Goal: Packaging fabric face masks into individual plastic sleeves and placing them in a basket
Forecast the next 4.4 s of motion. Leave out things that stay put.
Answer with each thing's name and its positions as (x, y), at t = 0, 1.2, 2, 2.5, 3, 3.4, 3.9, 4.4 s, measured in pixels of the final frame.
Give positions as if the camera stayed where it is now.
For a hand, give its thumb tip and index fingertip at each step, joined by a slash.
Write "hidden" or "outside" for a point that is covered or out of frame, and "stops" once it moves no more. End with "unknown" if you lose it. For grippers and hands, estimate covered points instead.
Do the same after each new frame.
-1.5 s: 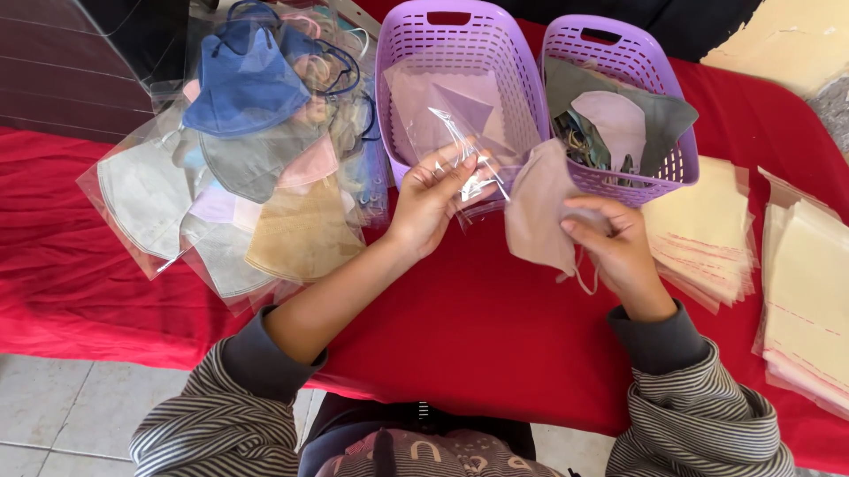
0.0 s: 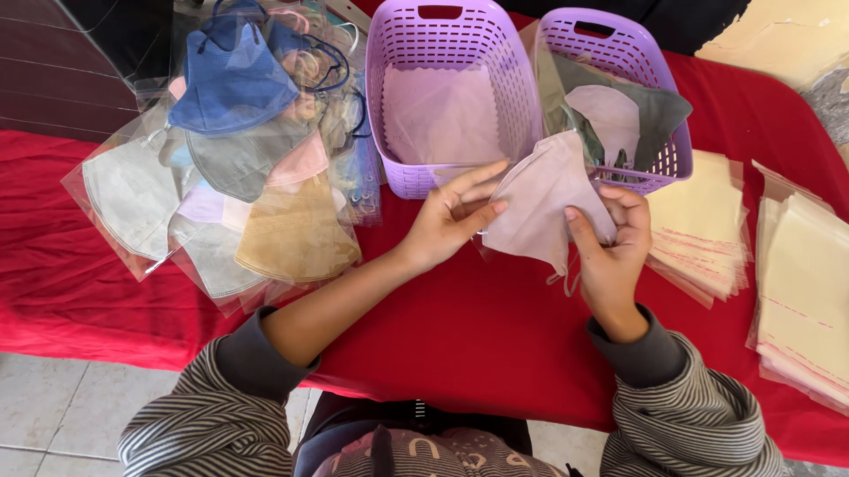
dusty pink fabric mask: (544, 201) (553, 193) (541, 221) (521, 221) (524, 225) (531, 220) (517, 226) (518, 222)
clear plastic sleeve: (497, 152) (524, 173) (530, 215) (524, 219) (525, 221) (524, 216) (513, 225) (509, 219)
left hand: (504, 210)/(506, 161) (531, 270)/(541, 235) (493, 219)/(498, 185) (505, 226)/(492, 190) (499, 223)/(497, 193) (497, 215)/(498, 187) (503, 226)/(504, 200) (500, 222)/(496, 147)
right hand: (572, 210)/(605, 189) (567, 210)/(586, 211) (567, 229)/(573, 218) (544, 237)/(549, 209) (551, 228)/(558, 210) (566, 223)/(578, 211) (555, 239)/(561, 232) (558, 234)/(571, 236)

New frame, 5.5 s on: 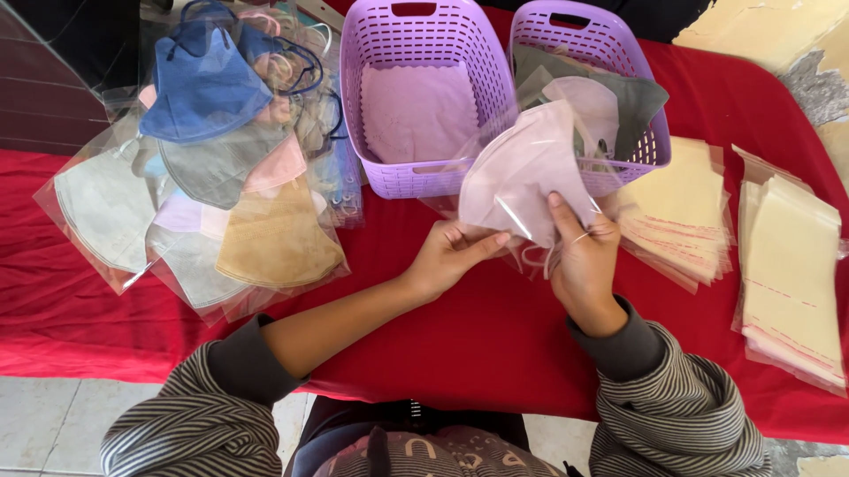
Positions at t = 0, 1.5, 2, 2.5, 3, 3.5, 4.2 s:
dusty pink fabric mask: (528, 172) (381, 91) (166, 57) (172, 75) stops
clear plastic sleeve: (520, 172) (378, 109) (167, 64) (174, 74) stops
lavender fabric mask: (590, 105) (590, 105) (590, 105) (590, 105) (590, 105) (590, 105) (570, 95)
clear plastic sleeve: hidden hidden hidden (649, 199) (569, 169) (477, 139) (472, 133)
left hand: (508, 237)/(513, 227) (351, 96)/(348, 141) (147, 51)/(121, 66) (188, 32)/(73, 48) (465, 188)/(470, 173) (464, 179)/(485, 157) (457, 180)/(480, 153)
right hand: (555, 188)/(557, 183) (638, 164)/(633, 170) (643, 181)/(669, 163) (688, 176)/(675, 170) (583, 178)/(580, 166) (543, 190)/(537, 162) (575, 121)/(585, 106)

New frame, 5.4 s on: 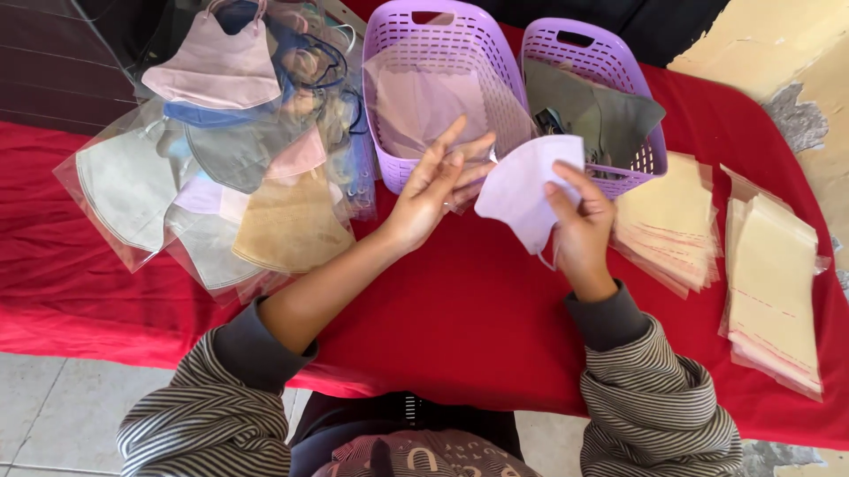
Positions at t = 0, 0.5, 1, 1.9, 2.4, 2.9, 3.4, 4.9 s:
lavender fabric mask: (531, 186) (569, 169) (573, 167) (511, 202) (520, 199) (532, 200) (529, 174) (515, 180)
clear plastic sleeve: (444, 119) (453, 121) (461, 116) (501, 173) (509, 188) (521, 200) (520, 161) (517, 186)
left hand: (458, 158)/(462, 117) (449, 149)/(469, 114) (422, 136)/(468, 111) (497, 209)/(503, 174) (504, 226)/(515, 206) (501, 200)/(503, 166) (495, 200)/(493, 171) (475, 173)/(481, 151)
right hand: (548, 185)/(561, 165) (573, 185)/(608, 160) (579, 185)/(614, 161) (527, 211)/(549, 184) (527, 195)/(543, 182) (527, 188)/(542, 182) (536, 187)/(547, 188) (536, 201)/(555, 186)

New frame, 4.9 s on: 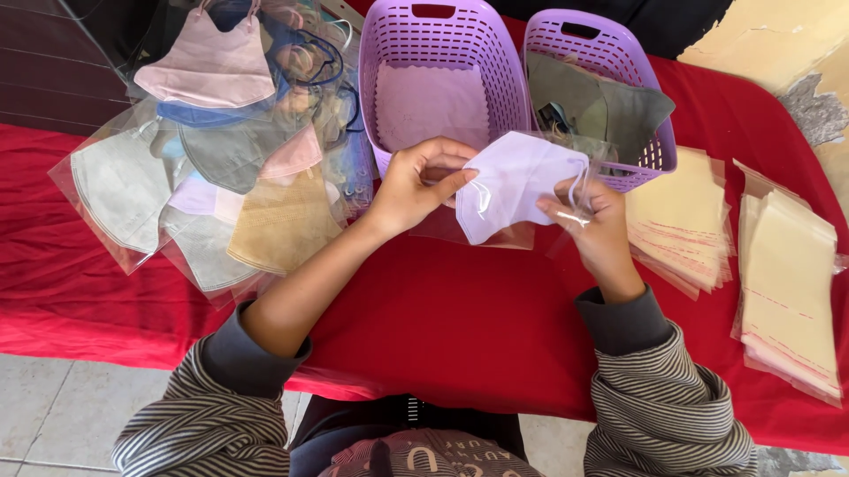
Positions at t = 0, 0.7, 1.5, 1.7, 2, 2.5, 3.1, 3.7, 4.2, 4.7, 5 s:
lavender fabric mask: (515, 183) (513, 191) (506, 197) (508, 195) (503, 196) (499, 199) (503, 202) (499, 193) (502, 200) (498, 209) (457, 131)
clear plastic sleeve: (517, 188) (526, 197) (524, 202) (523, 197) (523, 199) (522, 199) (525, 209) (520, 199) (525, 207) (522, 218) (476, 138)
left hand: (473, 176)/(479, 153) (484, 197)/(487, 167) (483, 187)/(482, 162) (488, 191)/(488, 166) (487, 193)/(489, 170) (483, 194)/(490, 173) (488, 206)/(494, 192) (483, 186)/(487, 170) (486, 192)/(492, 176) (483, 202)/(491, 196) (421, 125)/(415, 115)
right hand: (538, 203)/(558, 188) (527, 206)/(531, 191) (534, 219)/(543, 217) (526, 201)/(536, 190) (535, 209)/(536, 195) (532, 211)/(532, 194) (525, 203)/(528, 223) (534, 207)/(536, 218) (537, 207)/(536, 222) (531, 214)/(517, 212) (586, 211)/(572, 172)

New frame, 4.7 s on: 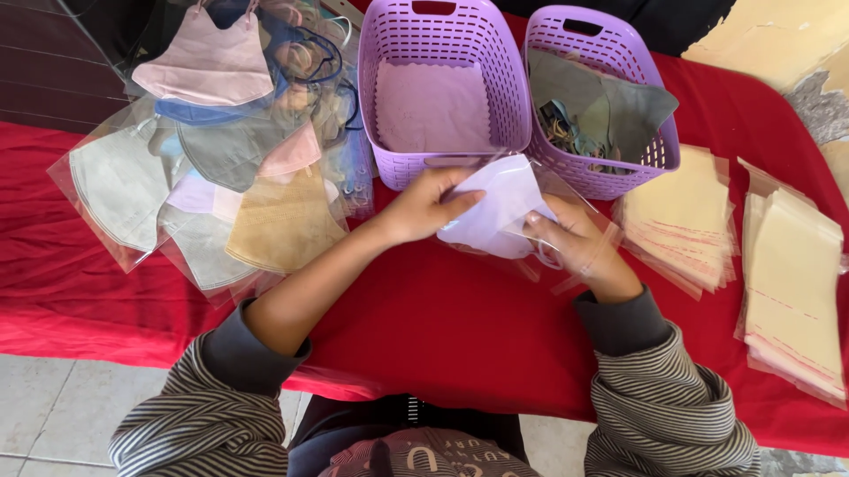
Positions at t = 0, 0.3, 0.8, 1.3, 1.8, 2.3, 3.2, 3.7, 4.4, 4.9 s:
lavender fabric mask: (496, 205) (454, 126) (209, 45) (215, 39) (198, 69) stops
clear plastic sleeve: (520, 215) (474, 133) (213, 51) (217, 43) (197, 67) stops
clear plastic sleeve: hidden hidden hidden (666, 197) (749, 123) (520, 178) (510, 211) (510, 211) (520, 224) (479, 131)
left hand: (481, 198)/(490, 192) (419, 121)/(412, 111) (204, 74)/(159, 30) (262, 65)/(253, 62) (307, 59)/(332, 67) (513, 232)/(492, 172) (445, 153)/(436, 117) (441, 150)/(428, 117) (484, 210)/(493, 204) (463, 167)/(470, 152)
right hand: (529, 211)/(515, 208) (584, 207)/(570, 167) (729, 170)/(722, 157) (679, 198)/(685, 196) (749, 158)/(736, 158) (509, 211)/(515, 214) (573, 163)/(611, 133) (582, 162)/(585, 155) (543, 173)/(547, 145) (652, 116)/(658, 130)

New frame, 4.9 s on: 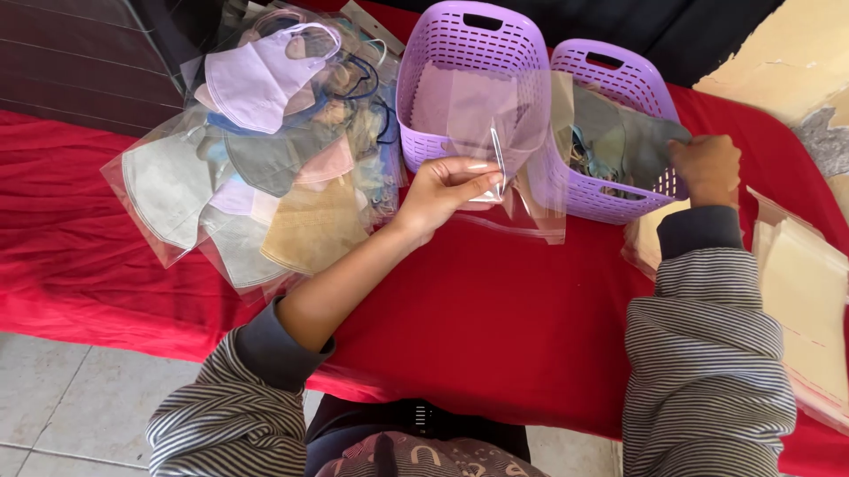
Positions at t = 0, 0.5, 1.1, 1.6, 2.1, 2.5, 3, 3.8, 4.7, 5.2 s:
grey fabric mask: (647, 143) (678, 134) (563, 210) (543, 224) (549, 216) (533, 231) (533, 208) (558, 205) (533, 220) (527, 224)
clear plastic sleeve: (508, 148) (468, 132) (458, 127) (474, 132) (485, 146) (520, 172) (516, 177) (538, 179) (521, 215) (519, 216)
left hand: (494, 181)/(500, 168) (471, 161)/(470, 147) (470, 152)/(468, 140) (480, 161)/(483, 148) (505, 189)/(501, 161) (520, 239)/(518, 223) (532, 242)/(533, 233) (533, 271)/(550, 235) (499, 217)/(495, 174) (503, 214)/(500, 187)
right hand: (670, 142)/(675, 156) (737, 142)/(741, 135) (610, 212)/(613, 210) (583, 221)/(584, 220) (596, 216)/(599, 216) (575, 218)/(581, 219) (569, 219)/(571, 213) (561, 225)/(577, 217) (549, 223)/(562, 213) (552, 234)/(565, 233)

